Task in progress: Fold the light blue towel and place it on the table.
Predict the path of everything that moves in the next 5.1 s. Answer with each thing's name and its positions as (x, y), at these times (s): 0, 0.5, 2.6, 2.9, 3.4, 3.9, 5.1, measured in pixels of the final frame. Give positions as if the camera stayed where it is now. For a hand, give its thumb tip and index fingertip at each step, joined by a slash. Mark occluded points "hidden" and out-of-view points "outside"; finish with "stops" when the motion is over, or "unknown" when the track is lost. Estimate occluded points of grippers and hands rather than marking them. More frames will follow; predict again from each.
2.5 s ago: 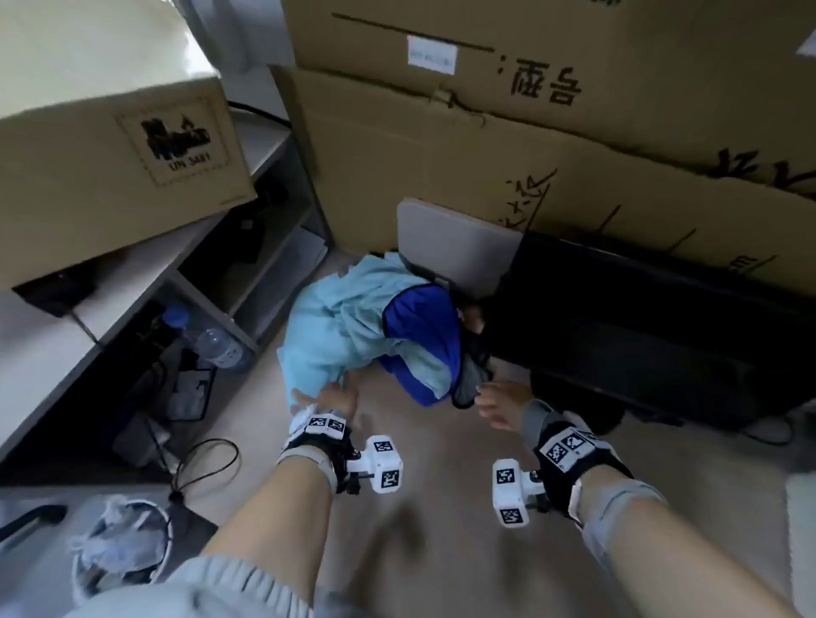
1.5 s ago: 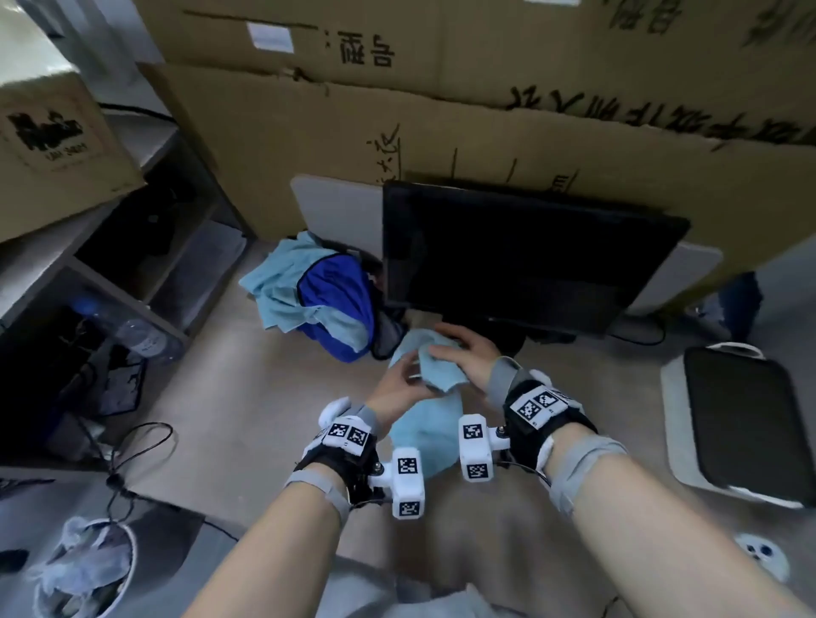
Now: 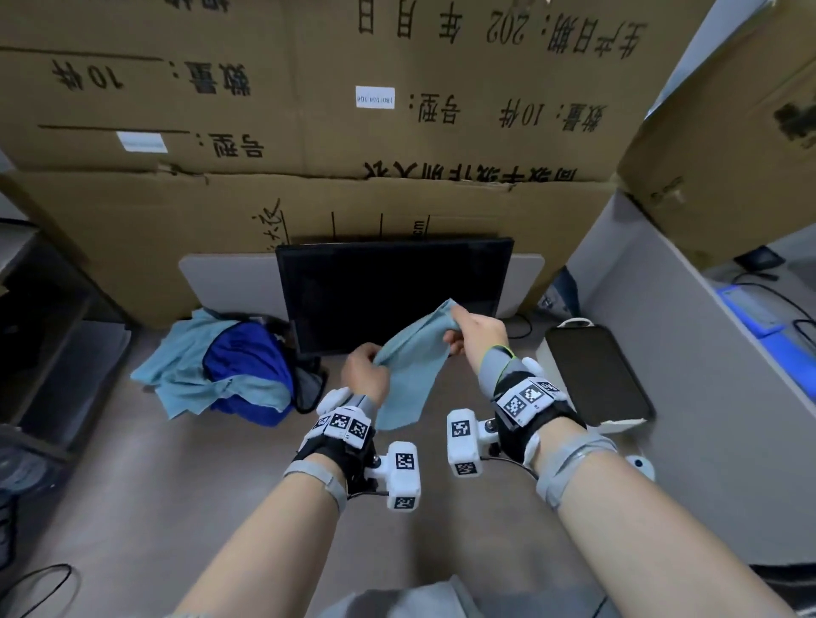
light blue towel: (412, 362) (459, 387) (441, 477) (441, 474) (432, 468) (431, 465) (439, 460)
left hand: (376, 370)/(389, 358) (390, 381)/(387, 383) (347, 467)/(350, 461) (359, 454)/(360, 451) (350, 429)/(349, 438) (352, 426)/(349, 434) (368, 460)/(374, 459)
right hand: (454, 308)/(446, 334) (512, 374)/(521, 361) (517, 452)/(516, 454) (514, 447)/(510, 452) (501, 434)/(501, 445) (496, 425)/(496, 445) (484, 433)/(494, 442)

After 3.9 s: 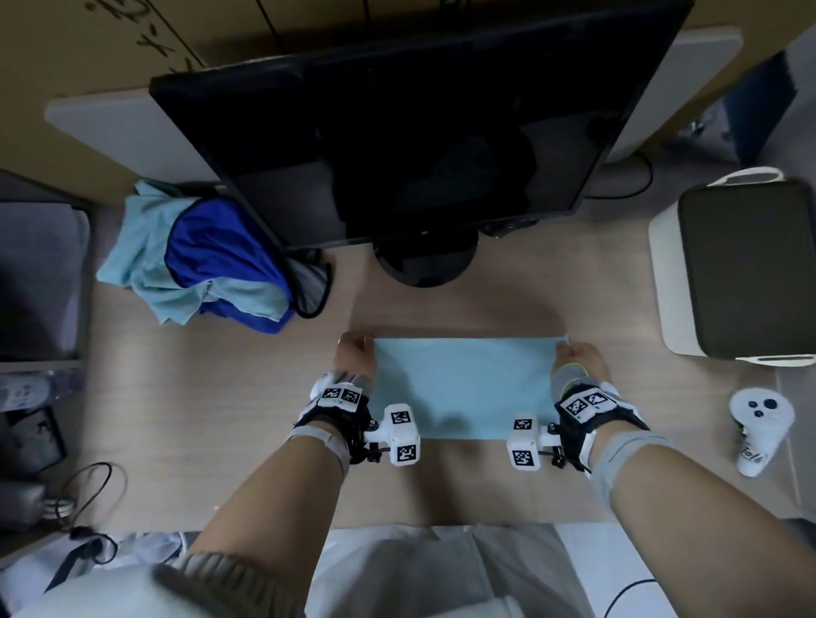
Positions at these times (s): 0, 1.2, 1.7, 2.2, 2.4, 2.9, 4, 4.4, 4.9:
light blue towel: (467, 386) (476, 387) (498, 405) (492, 415) (467, 418) (437, 415) stops
left hand: (368, 336)/(366, 341) (389, 376)/(395, 380) (417, 404)/(424, 406) (400, 430)/(400, 429) (396, 424)/(399, 425) (387, 423)/(399, 425) (406, 416)/(409, 424) (401, 437)/(395, 447) (396, 452)/(388, 447)
right hand: (561, 340)/(556, 361) (542, 359)/(554, 368) (584, 374)/(586, 379) (570, 388)/(568, 385) (510, 394)/(512, 382) (413, 414)/(421, 393) (433, 419)/(434, 404) (445, 427)/(444, 407) (456, 436)/(487, 445)

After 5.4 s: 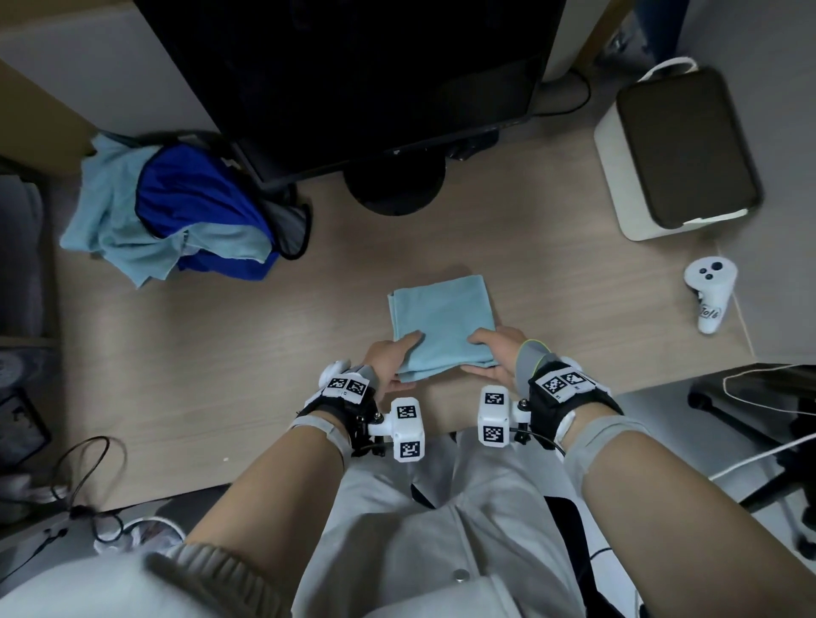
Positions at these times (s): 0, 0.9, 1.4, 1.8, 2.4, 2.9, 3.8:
light blue towel: (441, 326) (443, 325) (438, 319) (431, 321) (436, 337) (433, 346) (429, 343)
left hand: (422, 333)/(413, 351) (388, 363)/(404, 347) (412, 343)/(402, 332) (404, 340)/(401, 331) (404, 329)/(401, 336) (396, 324)/(393, 340) (389, 333)/(383, 338)
right hand: (466, 342)/(468, 337) (492, 361)/(482, 345) (473, 325)/(482, 336) (470, 331)/(468, 317) (481, 318)/(480, 330) (472, 320)/(478, 334) (458, 339)/(472, 340)

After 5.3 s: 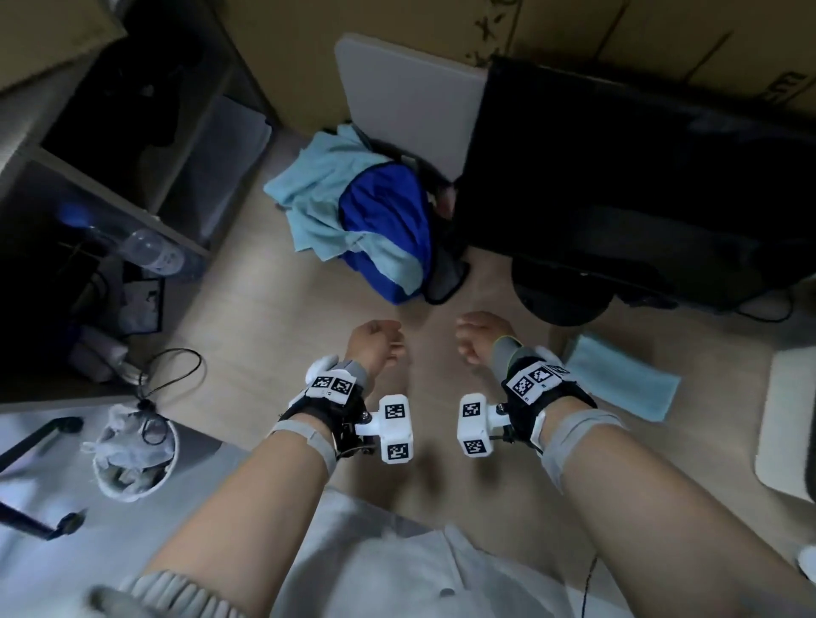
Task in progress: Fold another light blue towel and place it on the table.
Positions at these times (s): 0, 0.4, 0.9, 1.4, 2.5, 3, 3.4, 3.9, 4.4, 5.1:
light blue towel: (383, 257) (391, 255) (421, 244) (476, 292) (543, 395) (548, 404) (558, 430) (546, 476) (622, 424) (547, 443)
left hand: (392, 335)/(401, 328) (330, 314)/(338, 314) (412, 240)/(407, 235) (446, 316)/(452, 291) (562, 370)/(544, 363) (506, 325)/(497, 323) (472, 376)/(471, 388) (468, 463)/(472, 473) (549, 365)/(549, 389) (447, 466)/(444, 476)
right hand: (459, 337)/(454, 330) (403, 279)/(408, 277) (454, 252)/(447, 251) (534, 334)/(533, 350) (619, 413)/(626, 432) (654, 455)/(675, 466) (686, 467)/(689, 459) (641, 543)/(652, 533) outside (626, 521)/(625, 523)

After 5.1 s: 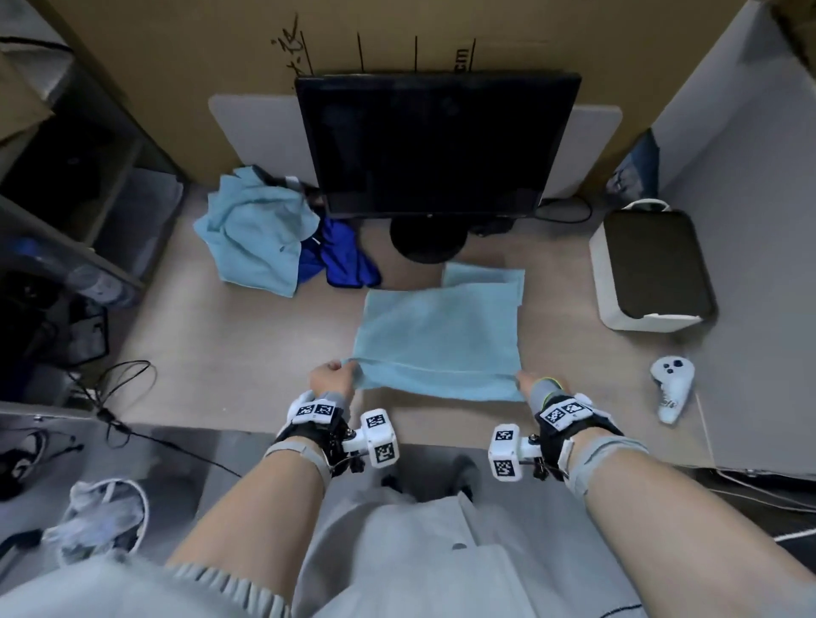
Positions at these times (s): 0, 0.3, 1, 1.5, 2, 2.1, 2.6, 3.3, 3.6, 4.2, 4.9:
light blue towel: (440, 342) (438, 366) (433, 356) (428, 352) (429, 351) (429, 349) (434, 348) (460, 363) (455, 364) (406, 358) (403, 353)
left hand: (354, 364)/(354, 372) (356, 373)/(355, 382) (355, 346)/(357, 355) (350, 327)/(350, 340) (351, 322)/(351, 338) (352, 323)/(346, 339) (365, 332)/(372, 339) (399, 359)/(398, 351) (387, 363)/(380, 357) (362, 371)/(369, 371) (358, 365)/(365, 364)
right hand: (510, 375)/(518, 385) (516, 367)/(524, 373) (497, 324)/(501, 333) (506, 310)/(511, 312) (502, 305)/(506, 318) (505, 304)/(511, 313) (495, 310)/(527, 328) (515, 347)/(522, 349) (511, 344)/(510, 342) (407, 341)/(409, 332) (377, 349)/(380, 343)

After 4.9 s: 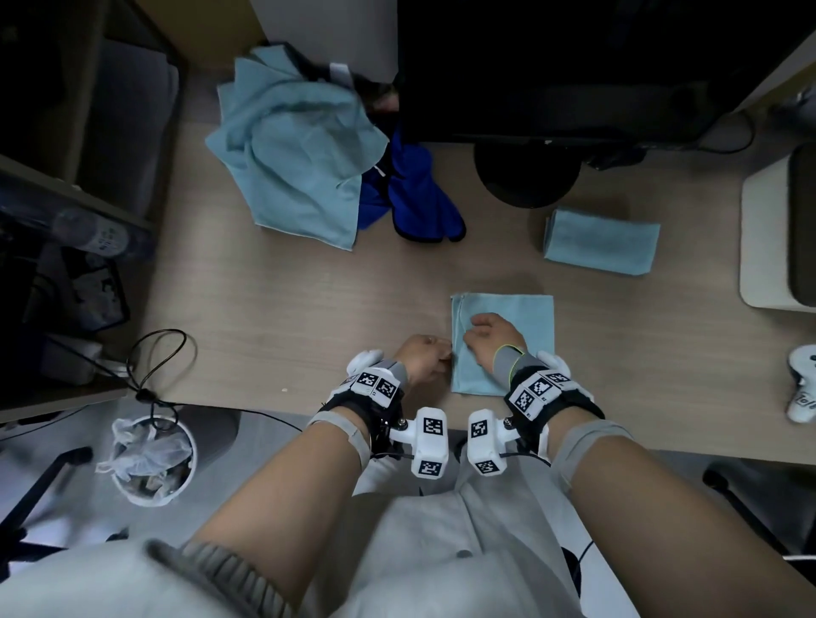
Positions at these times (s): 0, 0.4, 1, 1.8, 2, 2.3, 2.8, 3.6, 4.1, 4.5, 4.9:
light blue towel: (504, 339) (506, 340) (506, 352) (515, 357) (514, 355) (513, 349) (511, 336) (506, 340) (503, 349) (495, 352) (495, 355)
left hand: (446, 351)/(455, 350) (463, 342)/(469, 344) (466, 372)/(472, 373) (464, 375)/(477, 332) (461, 372)/(479, 333) (465, 360)/(492, 340) (473, 360)/(478, 351) (479, 350)/(470, 339) (471, 348)/(463, 350) (455, 343)/(453, 351) (454, 348)/(443, 351)
right hand: (470, 332)/(468, 320) (493, 353)/(467, 330) (524, 364)/(536, 378) (560, 390)/(550, 349) (567, 379)/(544, 367) (566, 387)/(540, 356) (540, 363)/(534, 364) (551, 350)/(547, 356) (549, 355)/(547, 376) (543, 347)/(549, 380) (535, 366)/(534, 357)

